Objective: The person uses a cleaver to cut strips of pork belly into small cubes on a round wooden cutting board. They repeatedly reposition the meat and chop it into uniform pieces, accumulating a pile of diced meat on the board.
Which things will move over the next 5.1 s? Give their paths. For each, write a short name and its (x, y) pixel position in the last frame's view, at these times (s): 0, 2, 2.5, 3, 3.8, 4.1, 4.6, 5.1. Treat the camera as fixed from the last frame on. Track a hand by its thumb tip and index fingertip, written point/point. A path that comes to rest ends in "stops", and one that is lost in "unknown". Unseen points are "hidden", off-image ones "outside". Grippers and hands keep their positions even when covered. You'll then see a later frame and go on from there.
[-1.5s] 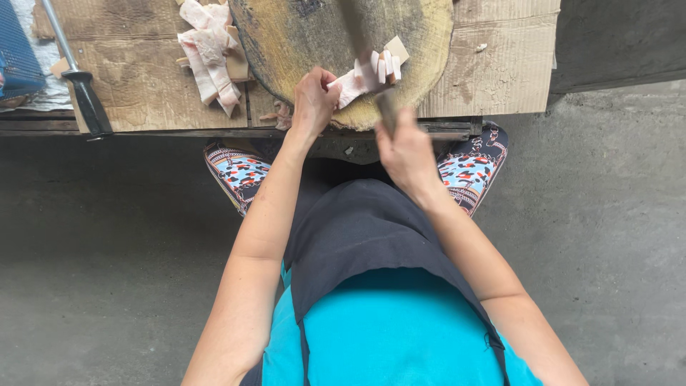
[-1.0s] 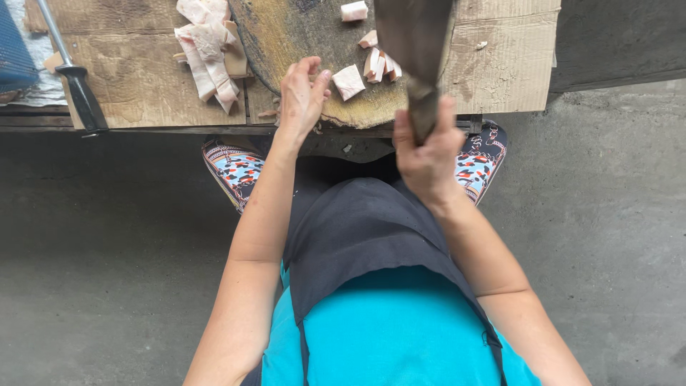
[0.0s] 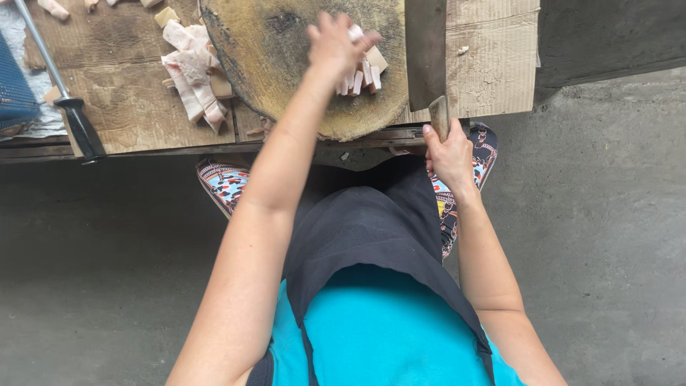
cleaver: (427, 59) (427, 49) (430, 35) (411, 57) (374, 61) (413, 36) (396, 39) (380, 50)
pork belly strip: (194, 68) (194, 68) (202, 68) (249, 55) (350, 95) (351, 86) stops
left hand: (374, 41)/(347, 26) (250, 15)/(251, 9) (225, 97)/(198, 90) (243, 76)/(250, 70) (328, 99)/(324, 92) (328, 96)/(323, 92) (329, 93)/(325, 91) (332, 90)/(331, 84)
right hand: (426, 124)/(434, 129) (421, 129)/(438, 131) (425, 123)/(435, 130) (417, 129)/(432, 113) (388, 115)/(407, 113) (412, 100)/(424, 102) (403, 99)/(414, 98) (394, 111)/(405, 108)

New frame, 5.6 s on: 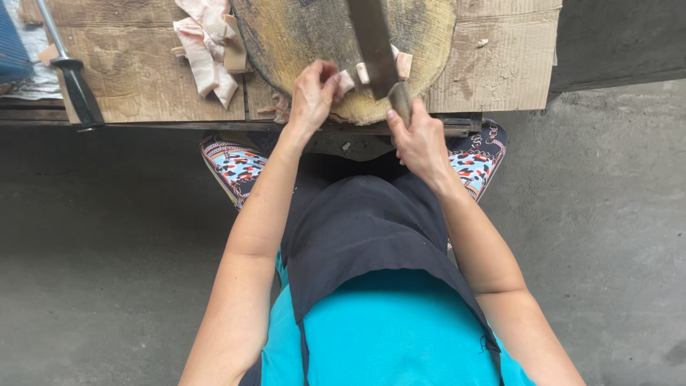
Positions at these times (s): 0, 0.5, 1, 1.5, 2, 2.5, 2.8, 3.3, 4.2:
cleaver: (374, 48) (354, 95) (413, 58) (411, 57) (409, 56) (390, 54) (429, 44) (427, 39) (363, 56)
pork belly strip: hidden (198, 33) (181, 22) (364, 84) (363, 79) (358, 82) (357, 86) (351, 87) (340, 94)
pile of diced pork: (399, 64) (399, 64) (385, 32) (387, 36) (389, 40) (393, 45) stops
left hand: (334, 74)/(333, 64) (207, 33)/(198, 30) (176, 21)/(183, 20) (320, 103)/(339, 82) (340, 96)/(331, 93) (333, 97)/(329, 94) (334, 98)/(330, 94) (337, 97)/(334, 94) (335, 95)/(329, 86)
right hand: (391, 112)/(399, 113) (392, 160)/(404, 150) (412, 128)/(424, 138) (412, 124)/(427, 122) (415, 115)/(427, 114) (405, 113)/(418, 115) (416, 103)/(431, 99) (415, 100)/(427, 98) (385, 120)/(400, 115)

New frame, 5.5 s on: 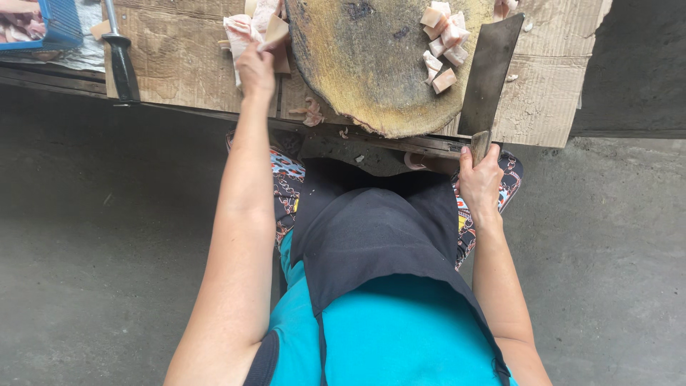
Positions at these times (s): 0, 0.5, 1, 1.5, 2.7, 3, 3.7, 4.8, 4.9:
cleaver: (490, 77) (488, 80) (505, 69) (494, 63) (479, 65) (395, 101) (443, 75) (427, 69) (461, 65)
pork belly strip: (272, 33) (380, 72) (403, 94) (398, 98) hidden hidden hidden hidden hidden
pork belly strip: hidden (270, 17) (270, 17) (270, 17) (270, 17) (267, 20) (260, 46) (390, 99) (395, 95)
pile of diced pork: (444, 45) (444, 45) (444, 45) (444, 45) (444, 45) (444, 45) (467, 42) (488, 77) (488, 77)
left hand: (265, 50)/(259, 39) (363, 85)/(364, 80) (381, 93)/(378, 93) (380, 91)/(380, 92) (369, 62)/(375, 48) (255, 37)/(251, 31) (251, 64)/(255, 51) (369, 94)/(366, 88) (374, 94)/(371, 89)
right hand: (464, 147)/(478, 155) (466, 146)/(472, 149) (472, 132)/(488, 132) (476, 121)/(483, 126) (461, 130)/(472, 130) (420, 167)/(431, 161) (437, 149)/(449, 154) (435, 136)/(449, 136) (449, 132)/(463, 131)

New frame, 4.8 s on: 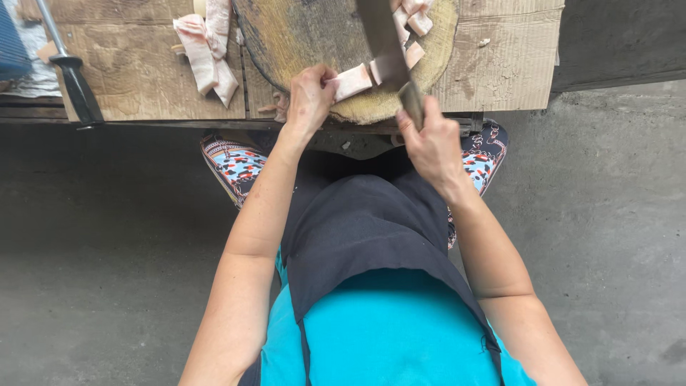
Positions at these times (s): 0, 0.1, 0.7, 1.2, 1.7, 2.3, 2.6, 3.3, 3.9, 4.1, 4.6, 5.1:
cleaver: (384, 45) (415, 36) (411, 39) (410, 47) (432, 44) (386, 62) (386, 62) (399, 56) (379, 54) (406, 39) (385, 46) (362, 54)
pork belly strip: (218, 26) (218, 26) (218, 26) (218, 26) (218, 26) (220, 20) (213, 31) (356, 73) (352, 81) (354, 78) (351, 80) (348, 81)
pile of diced pork: (413, 27) (413, 27) (413, 27) (413, 27) (379, 22) (408, 23) stops
left hand: (334, 80)/(331, 75) (340, 79)/(336, 75) (337, 80)/(336, 68) (358, 84)/(339, 55) (351, 20)/outside (234, 49)/(210, 36) (226, 43)/(231, 47) (339, 74)/(330, 71) (334, 80)/(327, 78) (336, 80)/(333, 81) (340, 77)/(337, 78) (340, 76)/(336, 74)
right hand: (402, 113)/(418, 111) (413, 107)/(429, 104) (406, 112)/(421, 106) (417, 113)/(426, 118) (429, 135)/(436, 139) (402, 140)/(418, 138) (402, 137)/(418, 136) (406, 125)/(417, 126) (393, 119)/(411, 113) (414, 101)/(430, 101) (403, 111)/(416, 113) (387, 114)/(404, 112)

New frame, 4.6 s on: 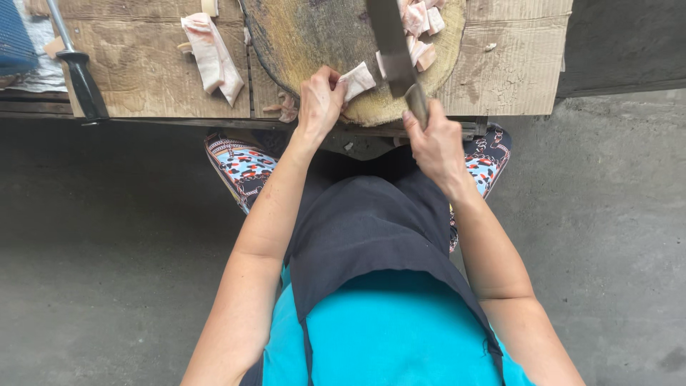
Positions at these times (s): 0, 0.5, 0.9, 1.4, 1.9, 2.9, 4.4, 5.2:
cleaver: (391, 47) (368, 55) (350, 58) (447, 40) (401, 58) (406, 57) (406, 45) (384, 48)
pork belly strip: (206, 54) (206, 54) (206, 54) (206, 54) (206, 54) (334, 57) (352, 78) (351, 82)
pile of diced pork: (421, 32) (421, 32) (421, 32) (396, 41) (414, 23) stops
left hand: (345, 77)/(342, 79) (345, 76)/(341, 74) (340, 80)/(334, 63) (366, 75)/(347, 36) outside (316, 73)/(317, 57) (335, 79)/(331, 71) (336, 79)/(333, 75)
right hand: (408, 113)/(421, 115) (392, 116)/(408, 114) (375, 125)/(395, 118) (439, 99)/(440, 110) (419, 137)/(429, 139) (411, 132)/(418, 139) (416, 103)/(430, 102) (385, 113)/(402, 107)

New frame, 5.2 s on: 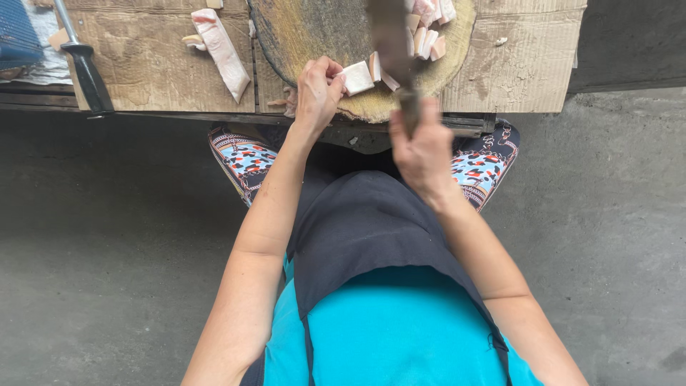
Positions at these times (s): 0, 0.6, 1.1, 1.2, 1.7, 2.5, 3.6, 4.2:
cleaver: (391, 45) (390, 39) (367, 44) (386, 39) (477, 35) (328, 41) (420, 17) (428, 9)
pork belly strip: (222, 54) (222, 54) (222, 54) (222, 54) (222, 54) (214, 56) (204, 3) (350, 54)
pile of diced pork: (424, 30) (424, 30) (424, 30) (424, 30) (426, 11) outside stops
left hand: (341, 75)/(338, 71) (351, 84)/(345, 68) (354, 86)/(348, 61) (357, 89)/(352, 62) (415, 81)/(390, 17) (207, 47)/(193, 32) outside (259, 22)/(256, 7)
right hand: (391, 112)/(409, 106) (400, 100)/(414, 101) (386, 105)/(400, 106) (399, 93)/(405, 95) (460, 99)/(477, 101) (375, 117)/(390, 108) (418, 96)/(433, 99) (423, 99)/(440, 101)

